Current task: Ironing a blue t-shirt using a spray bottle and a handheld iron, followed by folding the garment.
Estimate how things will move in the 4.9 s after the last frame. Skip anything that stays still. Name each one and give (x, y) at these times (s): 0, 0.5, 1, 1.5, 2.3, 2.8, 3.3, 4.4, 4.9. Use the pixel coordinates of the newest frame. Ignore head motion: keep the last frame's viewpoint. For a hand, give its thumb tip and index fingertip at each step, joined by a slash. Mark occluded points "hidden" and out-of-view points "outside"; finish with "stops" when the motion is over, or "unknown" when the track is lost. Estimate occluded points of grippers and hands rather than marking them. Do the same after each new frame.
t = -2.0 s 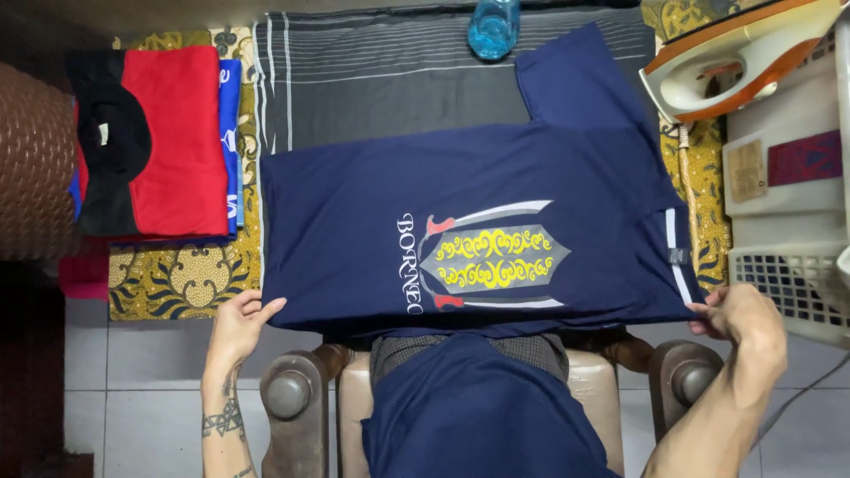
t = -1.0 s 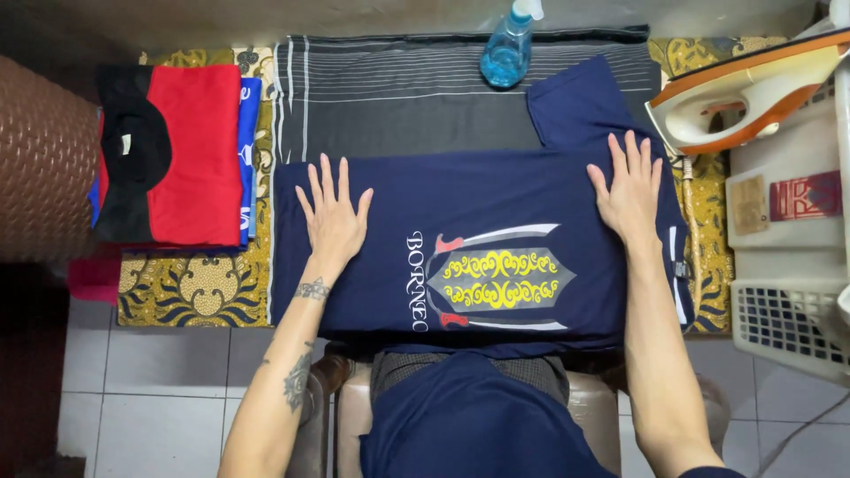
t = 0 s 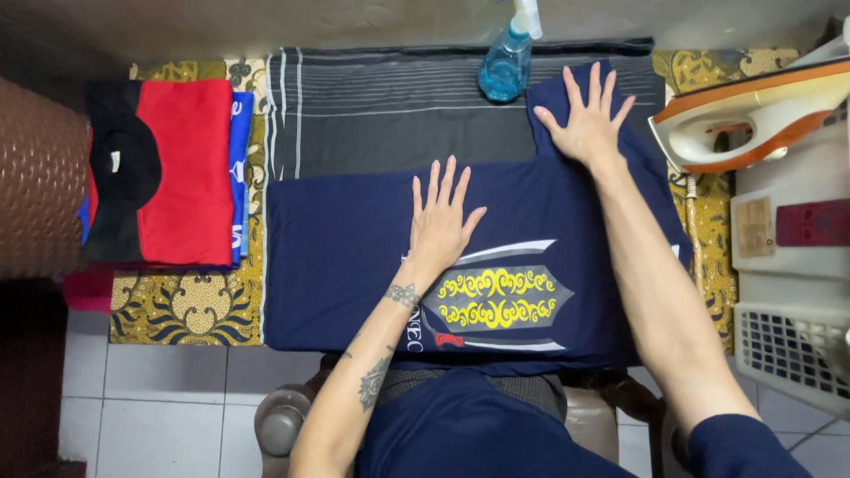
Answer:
blue spray bottle: (507, 62) (507, 62) (507, 62) (507, 62) (507, 62) (507, 62) (507, 62) (525, 212) (455, 332)
left hand: (483, 208)/(468, 169) (435, 179)/(425, 176) (428, 179)/(416, 165) (313, 185)/(304, 172) (350, 264)/(320, 246) (330, 198)/(301, 180) (337, 205)/(301, 193) (283, 193)/(254, 168) (302, 229)/(290, 213)
right hand: (539, 106)/(567, 69) (542, 99)/(558, 69) (489, 177)/(499, 163) (527, 162)/(534, 148) (449, 308)/(459, 263) (609, 192)/(626, 168) (619, 142)/(630, 128) (513, 169)/(510, 154) (391, 298)/(408, 307)

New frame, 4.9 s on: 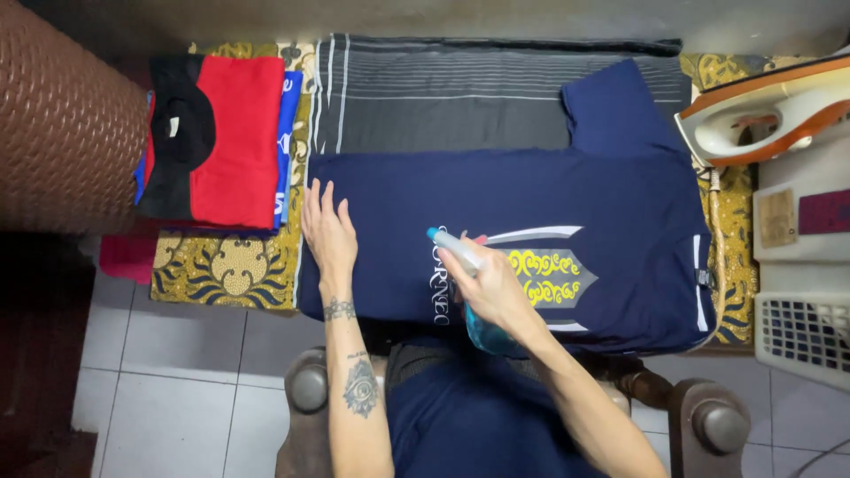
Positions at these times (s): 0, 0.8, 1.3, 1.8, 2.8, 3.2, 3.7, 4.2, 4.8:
blue spray bottle: (483, 303) (506, 326) (582, 327) (661, 304) (514, 84) stops
orange and cream iron: (766, 116) (766, 116) (766, 116) (766, 116) (766, 116) (766, 116) (746, 65) (657, 132) (648, 131)
left hand: (340, 202)/(329, 187) (329, 182)/(313, 166) (406, 289)/(407, 297) (497, 246)/(475, 215) (495, 244)/(486, 216) (531, 224)/(512, 204) (588, 181)/(580, 151) (587, 179)/(578, 152) (587, 177)/(570, 151)
right hand: (431, 257)/(444, 269) (455, 286)/(465, 285) (560, 272)/(559, 274) (668, 241)/(658, 246) (496, 67)/(548, 15) (739, 148)/(783, 156) (749, 75)/(774, 66) (649, 124)/(680, 119) (642, 131)/(673, 118)

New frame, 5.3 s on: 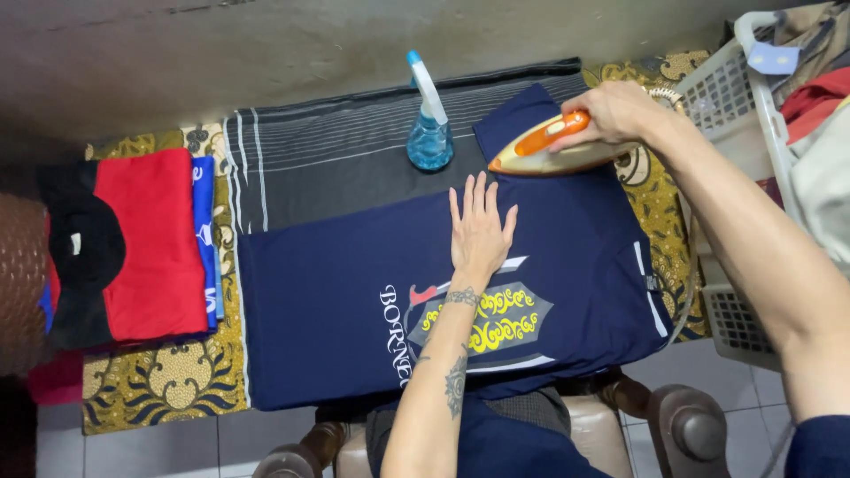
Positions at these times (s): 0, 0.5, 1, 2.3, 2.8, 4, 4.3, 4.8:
orange and cream iron: (560, 145) (558, 143) (555, 134) (551, 118) (577, 114) (579, 231) (575, 201) (570, 214)
left hand: (516, 206)/(496, 182) (515, 206)/(496, 181) (510, 204)/(494, 183) (509, 205)/(494, 183) (509, 206)/(492, 183) (479, 202)/(479, 184) (428, 240)/(424, 223) (360, 294)/(327, 278)
right hand: (553, 147)/(581, 130) (552, 142)/(578, 129) (547, 134)/(574, 115) (532, 112)/(569, 96) (557, 105)/(594, 91) (569, 227)/(597, 205) (559, 194)/(590, 178) (560, 210)/(585, 190)

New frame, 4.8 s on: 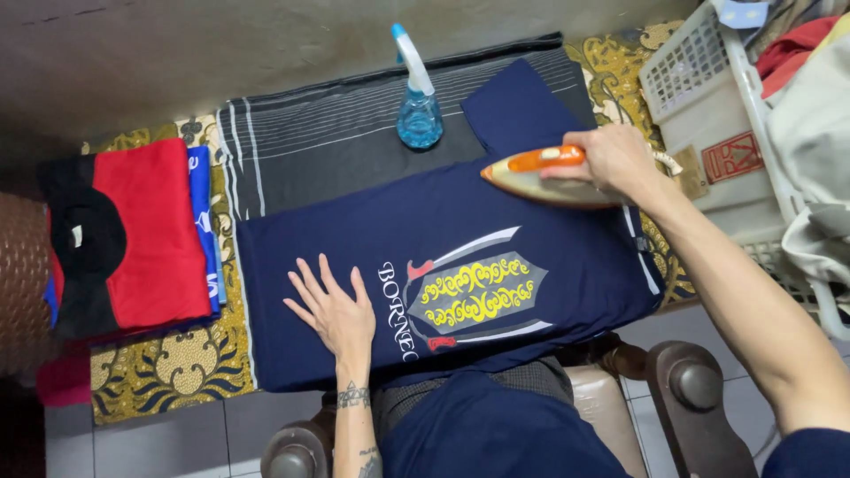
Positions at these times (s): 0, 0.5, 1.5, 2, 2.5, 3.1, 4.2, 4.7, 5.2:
orange and cream iron: (555, 177) (541, 235) (532, 220) (543, 294) (525, 205) (507, 233) (556, 201) (515, 311) (463, 206)
right hand: (546, 176)/(569, 156) (545, 256)/(550, 222) (530, 234)/(548, 209) (542, 315)/(558, 290) (509, 205)/(537, 188) (506, 241)/(526, 221) (532, 196)/(561, 185) (506, 322)/(519, 296) (440, 202)/(458, 181)

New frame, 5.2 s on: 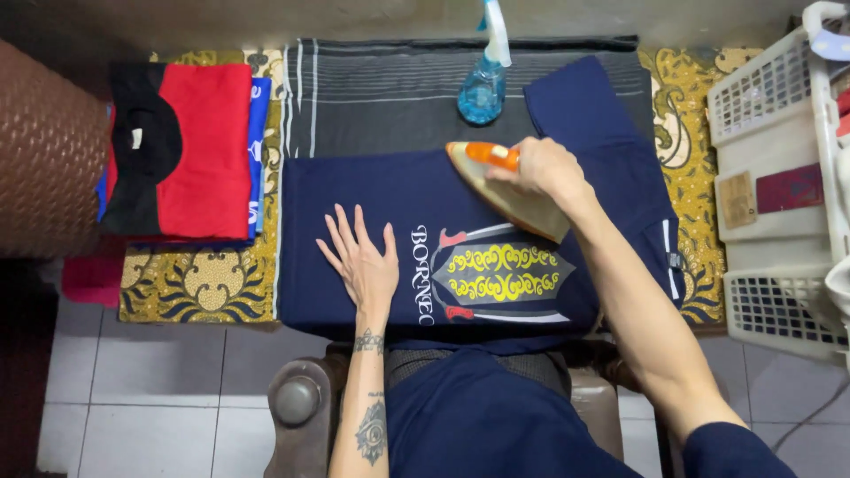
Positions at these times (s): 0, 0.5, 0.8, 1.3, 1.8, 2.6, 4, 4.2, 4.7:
orange and cream iron: (509, 187) (472, 265) (456, 182) (434, 242) (404, 206) (359, 184) (365, 211) (379, 251) (374, 217)
left hand: (387, 226)/(357, 208) (364, 219)/(348, 202) (354, 167)/(344, 154) (334, 165)/(338, 153) (283, 169)/(317, 152) (343, 272)/(351, 270) (344, 301)/(300, 283) stops
right hand: (488, 178)/(508, 163) (471, 268)/(484, 256) (439, 169)/(463, 163) (425, 255)/(442, 232) (388, 210)/(404, 186) (333, 186)/(354, 167) (345, 208)/(362, 187) (366, 249)/(381, 235) (360, 214)/(377, 197)

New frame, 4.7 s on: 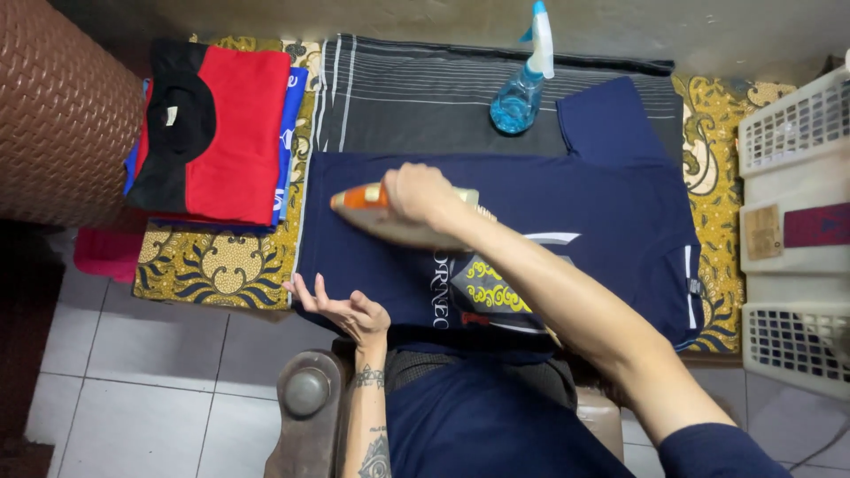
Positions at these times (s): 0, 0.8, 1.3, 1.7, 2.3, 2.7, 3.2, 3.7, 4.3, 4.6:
orange and cream iron: (396, 215) (377, 216) (404, 177) (447, 268) (518, 221) (531, 276) (552, 235) (555, 226) (543, 278) (582, 235)
left hand: (359, 295)/(318, 273) (365, 298)/(315, 277) (366, 277)/(344, 252) (362, 269)/(344, 248) (402, 245)/(374, 226) stops
right hand: (382, 211)/(400, 196) (364, 201)/(377, 194) (393, 160)/(408, 158) (445, 264)/(459, 252) (500, 219)/(524, 202) (533, 288)/(542, 264) (542, 242)/(558, 224) (551, 230)/(569, 209) (543, 285)/(556, 268) (573, 235)/(593, 216)

